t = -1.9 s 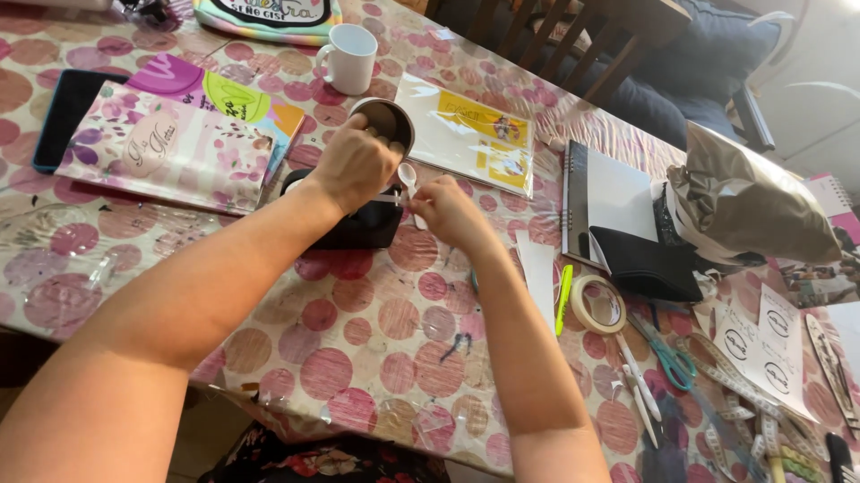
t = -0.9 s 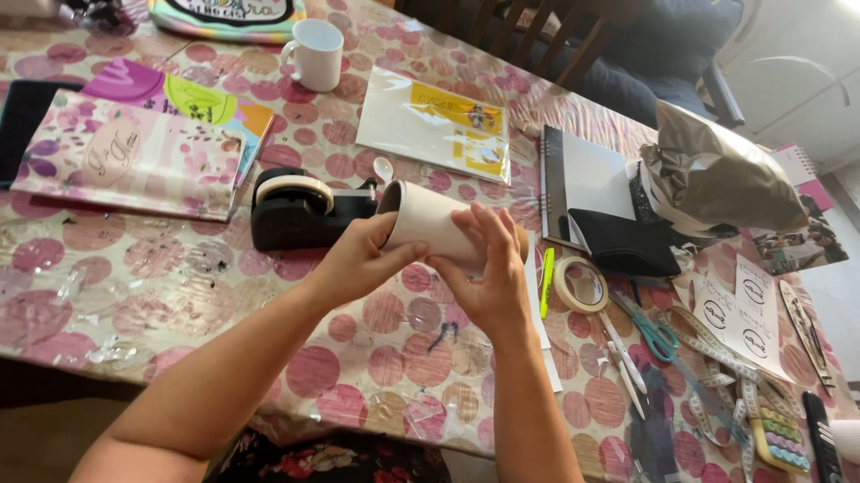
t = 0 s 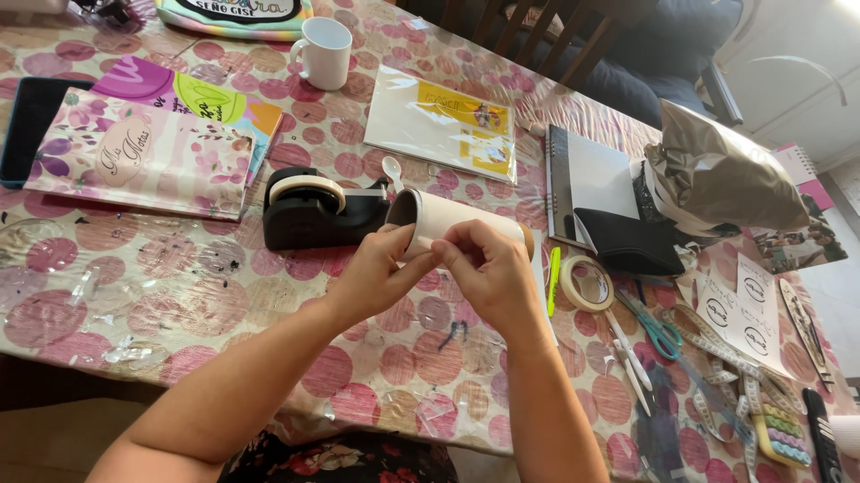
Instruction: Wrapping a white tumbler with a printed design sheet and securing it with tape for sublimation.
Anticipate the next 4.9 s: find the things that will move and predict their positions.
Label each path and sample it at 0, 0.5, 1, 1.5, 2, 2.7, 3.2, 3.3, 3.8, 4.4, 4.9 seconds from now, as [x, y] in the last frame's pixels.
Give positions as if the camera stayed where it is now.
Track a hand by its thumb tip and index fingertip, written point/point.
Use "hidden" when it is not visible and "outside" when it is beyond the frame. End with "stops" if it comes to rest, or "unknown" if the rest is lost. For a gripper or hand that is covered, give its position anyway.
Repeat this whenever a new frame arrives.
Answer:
white paper-wrapped tumbler: [460, 225] [460, 225] [450, 222] [454, 222] [457, 227] [468, 255] [452, 281] [458, 284] [450, 249] [441, 253] [441, 253]
black tape dispenser: [321, 213] [321, 213] [321, 213] [321, 213] [321, 213] [321, 213] [321, 213] [321, 213] [321, 213] [322, 218] [264, 311]
left hand: [433, 258]/[424, 259] [431, 256]/[413, 266] [425, 251]/[403, 265] [430, 256]/[413, 264] [436, 245]/[436, 242] [437, 252]/[441, 237] [441, 304]/[439, 287] [447, 304]/[447, 287] [419, 255]/[434, 173] [312, 251]/[311, 153] [240, 346]/[246, 249]
right hand: [438, 244]/[445, 250] [433, 244]/[445, 251] [424, 243]/[447, 246] [434, 239]/[473, 238] [465, 241]/[486, 239] [464, 326]/[521, 255] [427, 345]/[482, 253] [424, 341]/[476, 254] [431, 294]/[469, 221] [483, 280]/[580, 219] [325, 301]/[322, 283]

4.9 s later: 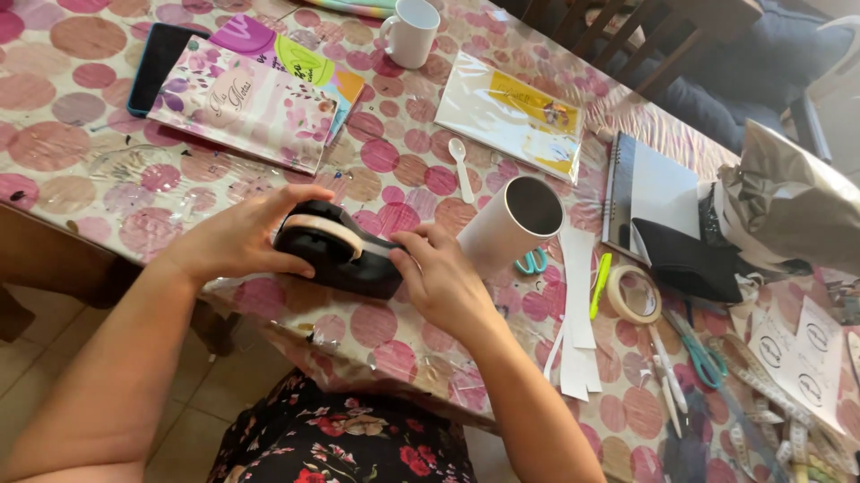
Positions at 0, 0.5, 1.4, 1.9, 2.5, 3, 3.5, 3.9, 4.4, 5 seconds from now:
white paper-wrapped tumbler: [508, 227] [508, 227] [533, 229] [531, 255] [534, 277] [547, 282] [549, 283] [544, 284] [541, 287] [556, 240]
black tape dispenser: [339, 252] [348, 258] [357, 254] stops
left hand: [310, 281]/[330, 195] [316, 268]/[365, 241] [535, 264]/[518, 166] [551, 258]/[526, 189] [566, 279]/[541, 209] [585, 287]/[548, 214] [585, 288]/[549, 212] [562, 295]/[556, 220] [559, 302]/[558, 227] [560, 267]/[535, 200]
right hand: [393, 253]/[391, 238] [423, 257]/[425, 275] [588, 278]/[600, 274] [528, 266]/[592, 237] [590, 270]/[594, 267] [587, 263]/[594, 269] [589, 264]/[597, 271] [588, 271]/[592, 267] [581, 280]/[581, 279] [573, 264]/[564, 260]

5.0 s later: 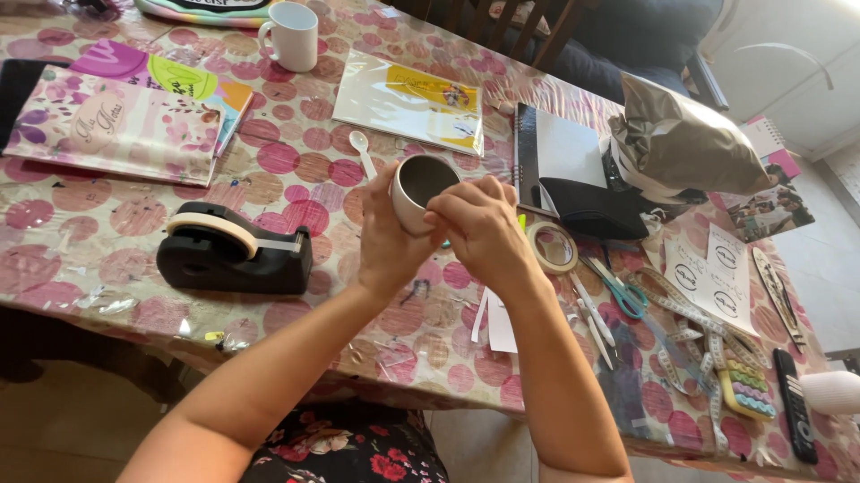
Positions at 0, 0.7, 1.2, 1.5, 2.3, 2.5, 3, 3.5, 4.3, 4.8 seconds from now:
white paper-wrapped tumbler: [422, 199] [395, 197] [395, 197] [395, 197] [421, 249] [433, 267] [433, 247] [441, 217] [487, 243] [489, 243]
black tape dispenser: [232, 252] [241, 255] [255, 257] [256, 259] [233, 254] stops
small piece of tape: hidden hidden hidden hidden [477, 129] [490, 140] [521, 125] hidden hidden hidden
left hand: [442, 226]/[395, 165] [215, 202]/[198, 169] [261, 224]/[242, 195] [264, 227]/[233, 179] [401, 287]/[372, 189] [426, 303]/[417, 216] [441, 284]/[419, 202] [439, 242]/[407, 182] [477, 321]/[475, 291] [476, 316]/[475, 290]
right hand: [435, 216]/[429, 214] [282, 236]/[284, 216] [314, 242]/[324, 252] [326, 264]/[331, 247] [455, 229]/[464, 131] [470, 236]/[474, 145] [474, 209]/[502, 126] [461, 232]/[492, 202] [502, 233]/[474, 214] [505, 237]/[472, 214]

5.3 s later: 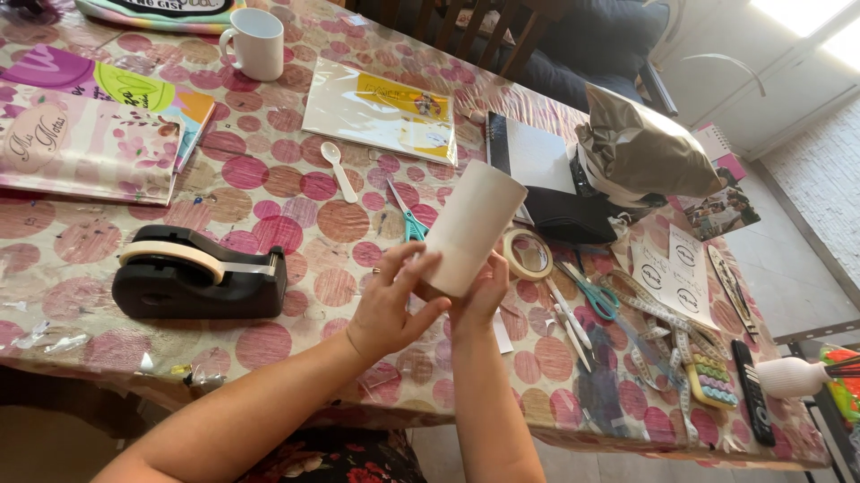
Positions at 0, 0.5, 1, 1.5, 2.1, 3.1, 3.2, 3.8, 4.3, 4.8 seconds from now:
white paper-wrapped tumbler: [470, 232] [406, 205] [406, 206] [404, 203] [411, 203] stops
left hand: [446, 299]/[437, 255] [363, 233]/[401, 224] [366, 228]/[406, 223] [372, 237]/[400, 220] [386, 247]/[398, 210] [389, 244]/[400, 209] stops
right hand: [489, 251]/[466, 227] [390, 286]/[468, 263] [396, 281]/[459, 260] [400, 276]/[461, 252] [417, 268]/[468, 226] stops

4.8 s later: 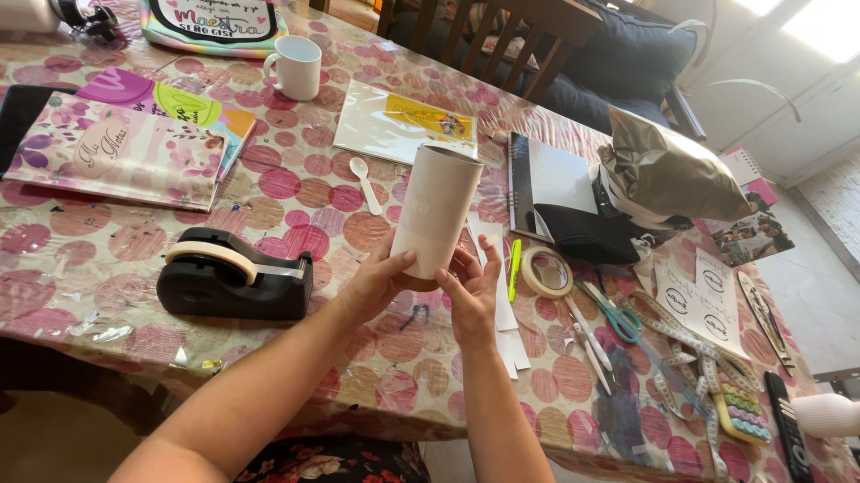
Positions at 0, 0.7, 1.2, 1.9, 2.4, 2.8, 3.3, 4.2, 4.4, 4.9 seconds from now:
white paper-wrapped tumbler: [434, 217] [452, 215] [447, 216] [461, 236] [428, 300] [431, 301] [433, 301] [434, 300] [435, 300] [430, 222]
left hand: [416, 252]/[421, 222] [441, 282]/[418, 222] [450, 283]/[416, 218] [441, 293]/[417, 218] [420, 266]/[424, 243] [421, 265]/[428, 244] [425, 267]/[428, 247] [425, 269]/[428, 247] [430, 276]/[425, 247] [444, 287]/[419, 235]
right hand: [439, 277]/[484, 238] [455, 277]/[490, 230] [455, 275]/[478, 235] [454, 285]/[490, 237] [463, 296]/[507, 240] [465, 298]/[506, 239] [464, 300]/[504, 240] [463, 299]/[502, 239] [465, 299]/[503, 239] [452, 281]/[480, 241]

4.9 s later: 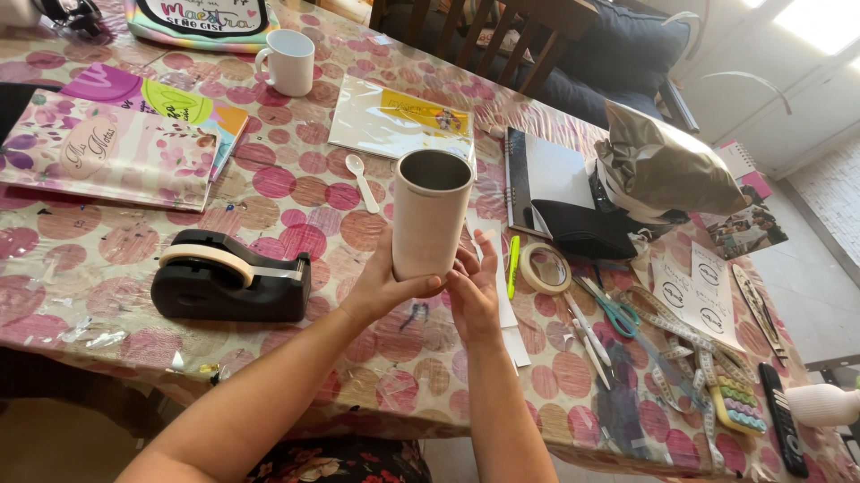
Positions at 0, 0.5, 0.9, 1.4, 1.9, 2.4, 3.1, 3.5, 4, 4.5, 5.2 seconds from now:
white paper-wrapped tumbler: [430, 217] [434, 224] [431, 233] [426, 244] [436, 247] [435, 246] [439, 246] [434, 240] [427, 243] [425, 229] [434, 249]
small piece of tape: hidden hidden hidden [498, 233] [534, 183] [529, 181] [533, 186] [527, 196] [552, 198] [696, 368] outside
left hand: [446, 283]/[419, 230] [431, 275]/[403, 209] [437, 261]/[407, 209] [429, 270]/[406, 210] [438, 286]/[410, 214] [440, 291]/[414, 216] [441, 292]/[416, 214] [440, 285]/[412, 213] [437, 277]/[405, 212] [446, 263]/[408, 212] [429, 273]/[424, 235]
right hand: [453, 276]/[480, 235] [463, 268]/[469, 239] [451, 268]/[481, 236] [453, 271]/[493, 229] [471, 223]/[530, 181] [474, 223]/[524, 181] [484, 222]/[528, 187] [479, 230]/[518, 198] [504, 227]/[541, 200] [661, 379]/[683, 370] [706, 466]/outside

